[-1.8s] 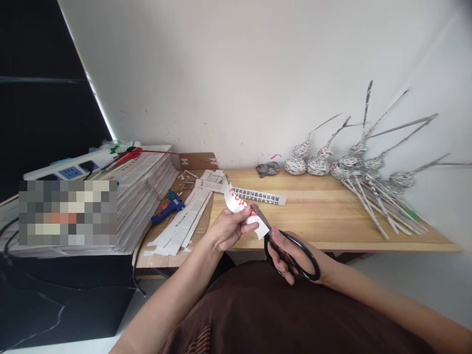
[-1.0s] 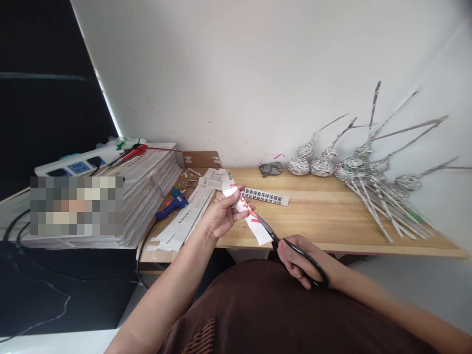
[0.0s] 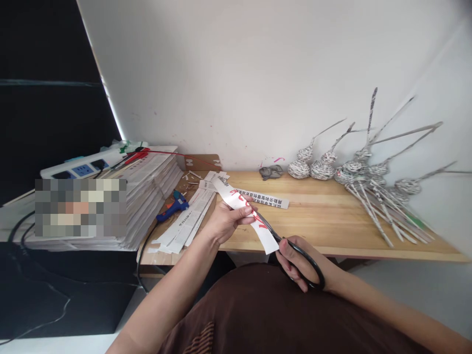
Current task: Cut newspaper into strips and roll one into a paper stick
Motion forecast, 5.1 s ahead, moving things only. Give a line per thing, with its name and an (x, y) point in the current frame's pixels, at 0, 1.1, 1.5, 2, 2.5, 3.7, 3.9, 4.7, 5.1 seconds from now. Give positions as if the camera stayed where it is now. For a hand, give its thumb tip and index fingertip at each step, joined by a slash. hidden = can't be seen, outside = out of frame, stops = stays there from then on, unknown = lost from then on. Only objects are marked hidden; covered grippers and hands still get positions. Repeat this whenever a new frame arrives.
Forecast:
newspaper strip with large red characters: (247, 208) (250, 213) (252, 211) (242, 206) (250, 213) (251, 215) (252, 215) (258, 228) (256, 231)
left hand: (251, 206)/(250, 199) (254, 211)/(255, 205) (259, 217)/(258, 203) (245, 203)/(246, 197) (255, 212)/(252, 203) (252, 209)/(250, 203) (251, 209)/(249, 202) (248, 206)/(246, 201) (237, 196)/(243, 195)
right hand: (277, 240)/(288, 271) (276, 235)/(279, 264) (279, 233)/(284, 266) (275, 245)/(288, 264) (275, 232)/(278, 259) (276, 231)/(282, 255) (275, 235)/(287, 262) stops

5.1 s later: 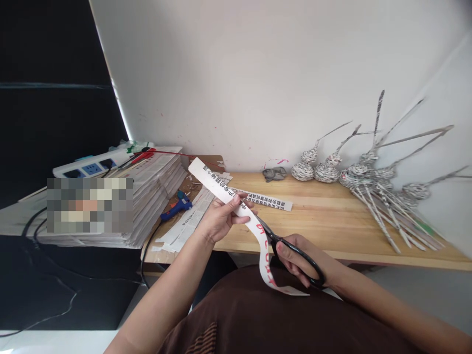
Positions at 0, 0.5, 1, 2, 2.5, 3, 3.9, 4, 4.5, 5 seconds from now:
newspaper strip with large red characters: (259, 232) (265, 235) (264, 241) (265, 251) (266, 256) (263, 263) (262, 271) (255, 271) (258, 275) (253, 282)
left hand: (241, 197)/(246, 195) (251, 205)/(251, 203) (241, 198)/(244, 199) (244, 199)/(245, 199) (250, 204)/(248, 204) (246, 203)/(247, 201) (245, 202)/(246, 202) (245, 202)/(246, 202) (250, 205)/(249, 201) (257, 217)/(255, 208)
right hand: (275, 244)/(290, 265) (276, 232)/(278, 265) (276, 244)/(292, 268) (276, 242)/(287, 265) (277, 233)/(283, 267) (275, 238)/(282, 267) (272, 235)/(276, 265) stops

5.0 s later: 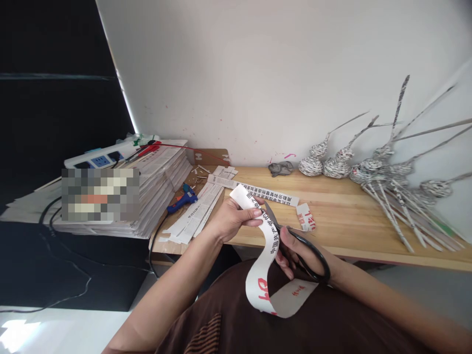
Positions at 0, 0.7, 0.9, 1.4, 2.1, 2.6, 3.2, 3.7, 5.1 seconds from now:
black-handled scissors: (291, 244) (291, 244) (289, 241) (291, 244) (290, 243) (289, 243) (308, 214) (296, 192) (299, 219)
newspaper strip with large red characters: (258, 275) (255, 276) (248, 284) (244, 287) (242, 292) (249, 285) (255, 270) (71, 211) (222, 186)
left hand: (263, 212)/(261, 202) (258, 201)/(261, 203) (264, 207)/(264, 207) (263, 208)/(264, 205) (264, 208)/(265, 212) (267, 212)/(267, 217) (248, 201)/(251, 208) (96, 107)/(127, 111) (273, 193)/(275, 193)
right hand: (280, 228)/(279, 261) (280, 229)/(282, 259) (281, 225)/(274, 253) (284, 224)/(283, 259) (279, 227)/(280, 258) (279, 226)/(280, 258) (285, 218)/(297, 225) (291, 197)/(302, 197) (287, 218)/(286, 220)

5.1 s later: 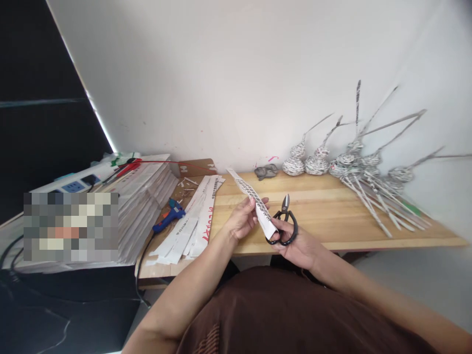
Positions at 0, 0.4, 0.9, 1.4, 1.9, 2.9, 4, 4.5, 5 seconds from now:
black-handled scissors: (285, 221) (284, 231) (277, 247) (277, 243) (281, 242) (284, 246) (287, 249) stops
newspaper strip with black headline: (255, 203) (237, 192) (226, 191) (234, 199) (237, 200) (237, 207) (240, 213) (243, 212) (244, 214)
left hand: (257, 198)/(260, 198) (243, 187)/(241, 190) (223, 177)/(222, 181) (241, 196)/(238, 193) (254, 214)/(246, 194) (243, 206)/(238, 197) (239, 205)/(232, 182) (246, 209)/(236, 183) (245, 210)/(235, 185)
right hand: (273, 221)/(274, 223) (275, 232)/(276, 243) (271, 239)/(273, 260) (270, 232)/(270, 256) (277, 224)/(267, 257) (276, 244)/(289, 267) (276, 243)/(288, 266) (280, 235)/(282, 269) (280, 236)/(279, 267)

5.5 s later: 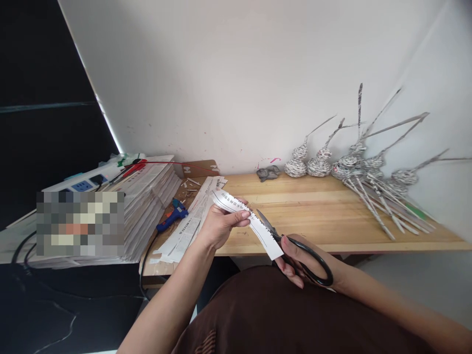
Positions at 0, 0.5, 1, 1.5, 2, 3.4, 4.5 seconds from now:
black-handled scissors: (291, 250) (287, 246) (289, 252) (286, 244) (290, 244) hidden (287, 240)
left hand: (249, 213)/(244, 202) (239, 202)/(241, 193) (236, 198)/(242, 196) (248, 204)/(252, 204) (253, 213)/(250, 203) (254, 213)/(251, 205) (251, 208)/(248, 205)
right hand: (282, 239)/(283, 269) (276, 244)/(286, 268) (279, 248)/(279, 271) (277, 235)/(279, 264) (283, 230)/(288, 270) unknown

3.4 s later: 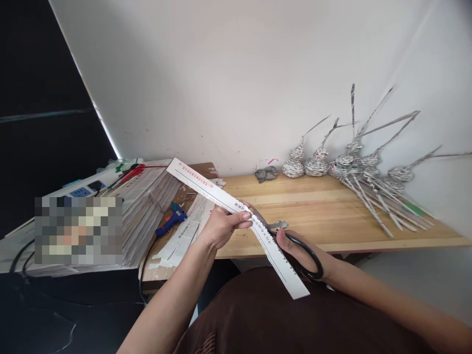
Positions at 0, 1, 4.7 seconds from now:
newspaper strip with black headline: (245, 213) (253, 219) (259, 231)

